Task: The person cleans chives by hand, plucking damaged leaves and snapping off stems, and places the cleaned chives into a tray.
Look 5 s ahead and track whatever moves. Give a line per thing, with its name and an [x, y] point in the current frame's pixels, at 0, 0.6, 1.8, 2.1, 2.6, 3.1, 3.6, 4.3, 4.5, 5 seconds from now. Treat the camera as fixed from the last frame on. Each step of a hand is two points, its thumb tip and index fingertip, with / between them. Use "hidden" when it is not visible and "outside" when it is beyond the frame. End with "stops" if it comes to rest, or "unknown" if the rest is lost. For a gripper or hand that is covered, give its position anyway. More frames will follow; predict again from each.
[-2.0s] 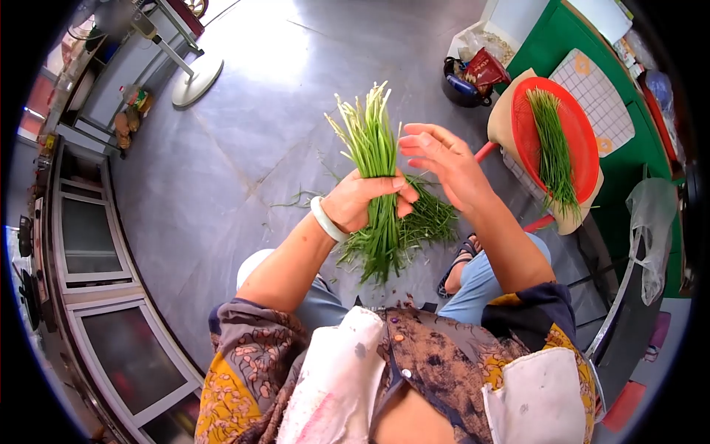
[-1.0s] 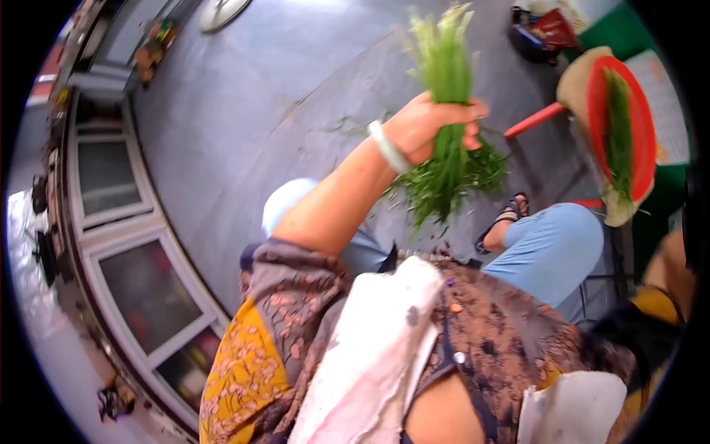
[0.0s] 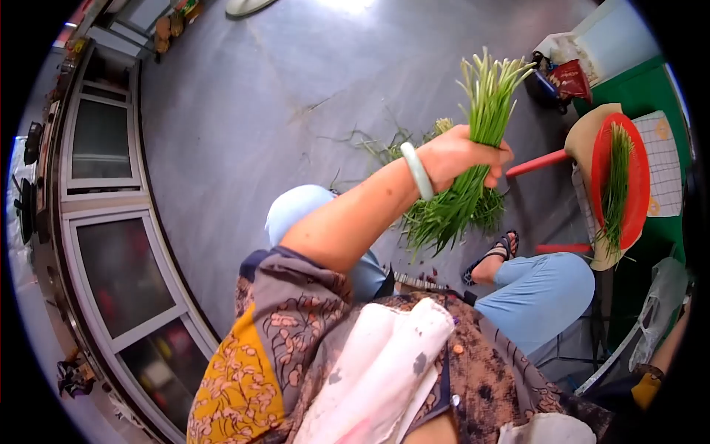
large bunch of chives: [479, 155] [477, 151] [495, 146] [489, 133] [411, 107] [489, 134] [480, 131] stops
small bunch of chives: hidden hidden [524, 123] [531, 129] [578, 143] [515, 145] [504, 134] [501, 133] [508, 133] [500, 132]
left hand: [507, 157]/[509, 159] [505, 156]/[507, 155] [513, 163]/[522, 161] [505, 134]/[512, 135] [433, 98]/[429, 98] [509, 138]/[511, 139] [502, 137]/[498, 136] stops
right hand: [527, 237]/[522, 222] [537, 234]/[531, 220] [537, 123]/[526, 125] [548, 111]/[543, 118] [597, 114]/[590, 123] [528, 119]/[528, 128] [520, 112]/[516, 129] [514, 128]/[508, 130] [526, 120]/[520, 119] [513, 127]/[507, 126]

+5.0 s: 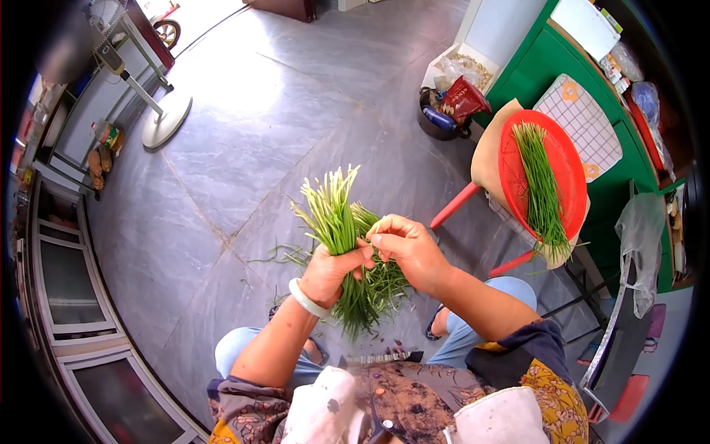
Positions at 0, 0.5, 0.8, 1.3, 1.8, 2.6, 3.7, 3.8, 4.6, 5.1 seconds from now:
large bunch of chives: [346, 251] [347, 251] [345, 251] [346, 250] [344, 250] [348, 251] [309, 253] [319, 252] [353, 262] [344, 257]
small bunch of chives: [366, 244] [369, 244] [370, 240] [373, 241] [366, 241] [390, 233] [482, 172] [461, 180] [389, 223] [391, 216]
left hand: [369, 250]/[368, 247] [370, 250]/[369, 247] [366, 250]/[368, 248] [368, 249]/[368, 248] [367, 246]/[368, 246] [369, 252]/[376, 247] [323, 235]/[324, 239] [333, 240]/[338, 241] [368, 266]/[384, 262] [360, 251]/[368, 250]
right hand: [377, 234]/[371, 235] [378, 235]/[374, 237] [398, 207]/[394, 213] [390, 214]/[382, 214] [376, 236]/[372, 235] [401, 197]/[388, 203] [499, 145]/[491, 150] [485, 152]/[479, 161] [368, 227]/[366, 225] [375, 217]/[373, 219]

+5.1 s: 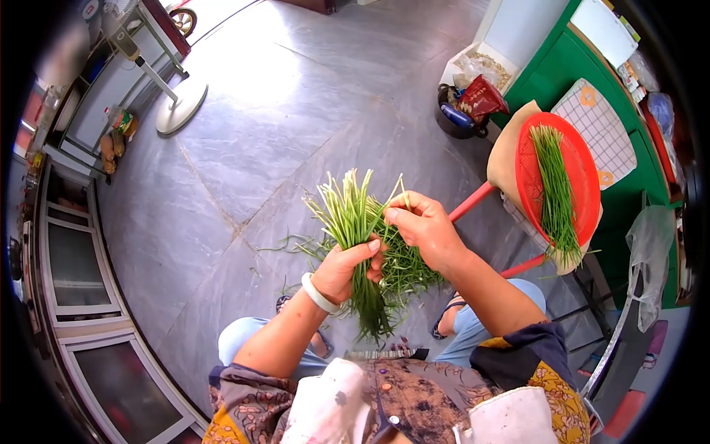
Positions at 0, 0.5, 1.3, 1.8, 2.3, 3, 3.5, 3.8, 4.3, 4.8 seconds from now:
large bunch of chives: [358, 250] [353, 248] [346, 233] [348, 236] [355, 238] [350, 240] stops
small bunch of chives: [408, 211] [416, 223] [423, 241] [397, 232] [408, 228] [404, 228] [405, 231] [404, 233] [415, 229] [423, 226]
left hand: [375, 245]/[382, 243] [360, 238]/[369, 240] [369, 223]/[372, 216] [373, 232]/[372, 232] [377, 237]/[377, 237] [377, 239]/[378, 239] [379, 245]/[384, 241] [378, 245]/[382, 244] [379, 245]/[381, 250] [376, 245]/[376, 249]
right hand: [392, 210]/[389, 212] [407, 208]/[404, 210] [406, 214]/[401, 219] [381, 232]/[382, 241] [396, 221]/[402, 224] [382, 231]/[377, 235] [389, 236]/[381, 240] [389, 233]/[389, 238] [403, 222]/[405, 223] [404, 234]/[414, 230]

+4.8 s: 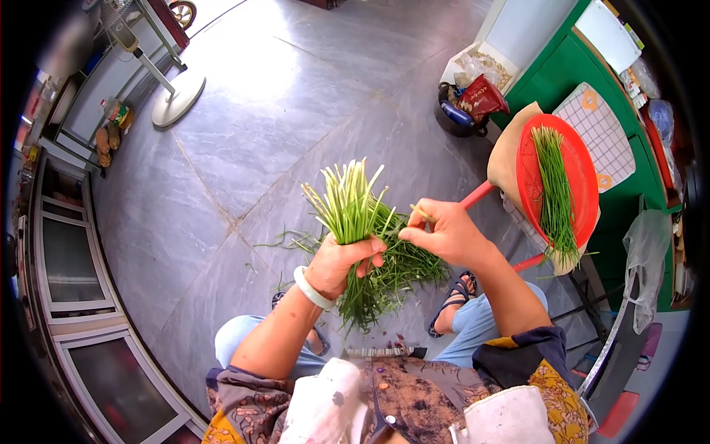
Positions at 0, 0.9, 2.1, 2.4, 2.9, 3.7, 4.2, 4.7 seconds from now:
small bunch of chives: [427, 224] [413, 229] [414, 233] [415, 232] [415, 233] [430, 227] [426, 231] [473, 206]
left hand: [380, 243]/[380, 247] [386, 241]/[385, 243] [388, 243]/[384, 247] [390, 245]/[386, 247] [386, 245]/[386, 245] [381, 239]/[381, 244] [392, 248]/[392, 251] [387, 256]/[389, 256]
right hand: [408, 232]/[418, 228] [396, 233]/[394, 236] [397, 233]/[394, 235] [398, 232]/[397, 236] [399, 231]/[398, 232] [405, 234]/[424, 238] [432, 188]/[426, 205] [495, 157]/[486, 173]

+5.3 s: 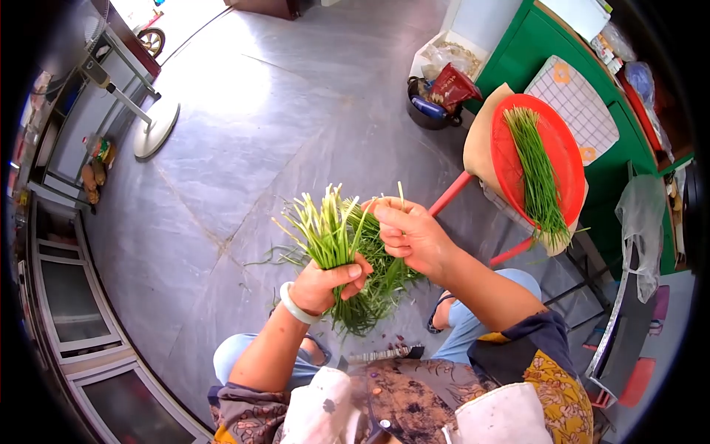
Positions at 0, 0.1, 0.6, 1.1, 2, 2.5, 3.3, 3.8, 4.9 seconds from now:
large bunch of chives: [338, 261] [340, 263] [297, 257] [332, 255] [328, 252] [339, 263] [325, 259] [339, 258] [284, 256]
small bunch of chives: [399, 244] [401, 247] [420, 228] [379, 240] [367, 247] [405, 204] [509, 159] [390, 233] [460, 188]
left hand: [357, 270]/[366, 269] [361, 272]/[368, 271] [307, 231]/[313, 237] [357, 250]/[357, 248] [347, 237]/[351, 242] [363, 260]/[367, 264] [343, 255]/[347, 259] [361, 256]/[363, 257] [290, 233]/[290, 231]
right hand: [379, 210]/[374, 213] [380, 206]/[373, 208] [419, 186]/[420, 190] [360, 235]/[358, 238] [352, 226]/[341, 236] [436, 148]/[424, 155] [557, 130]/[545, 125] [365, 202]/[365, 204] [497, 128]/[496, 141]

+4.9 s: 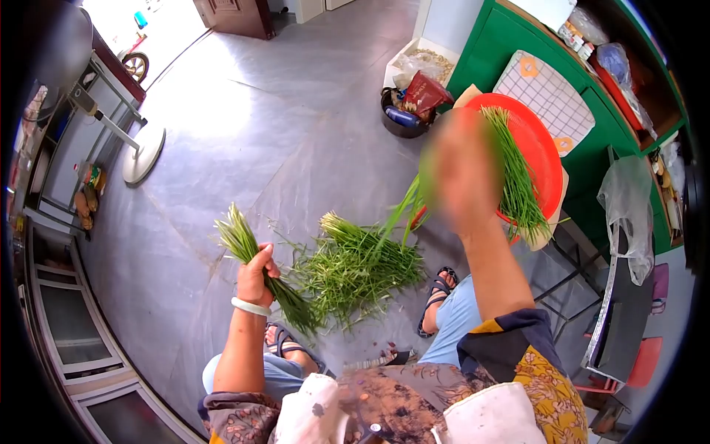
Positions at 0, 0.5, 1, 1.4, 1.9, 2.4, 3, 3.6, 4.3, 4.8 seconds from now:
large bunch of chives: [264, 271] [302, 259] [294, 260] [299, 260] [281, 265] [299, 264] [293, 267] [292, 266] [301, 264] [300, 265]
small bunch of chives: [416, 194] [340, 240] [338, 242] [351, 228] [352, 234] [342, 236] [341, 240] [363, 227] [354, 250] [355, 247]
left hand: [268, 249]/[269, 247] [320, 253]/[324, 244] [314, 253]/[313, 247] [317, 254]/[318, 248] [298, 257]/[300, 251] [320, 260]/[319, 251] [311, 260]/[316, 259] [310, 257]/[314, 259] [314, 255]/[327, 253] [311, 251]/[323, 245]
right hand: [447, 132]/[448, 145] [321, 215]/[327, 223] [315, 239]/[318, 240] [333, 220]/[334, 220] [338, 242]/[336, 232] [317, 239]/[317, 246] [321, 245]/[319, 251] [345, 224]/[352, 225] [342, 200]/[334, 218] [331, 215]/[331, 220]

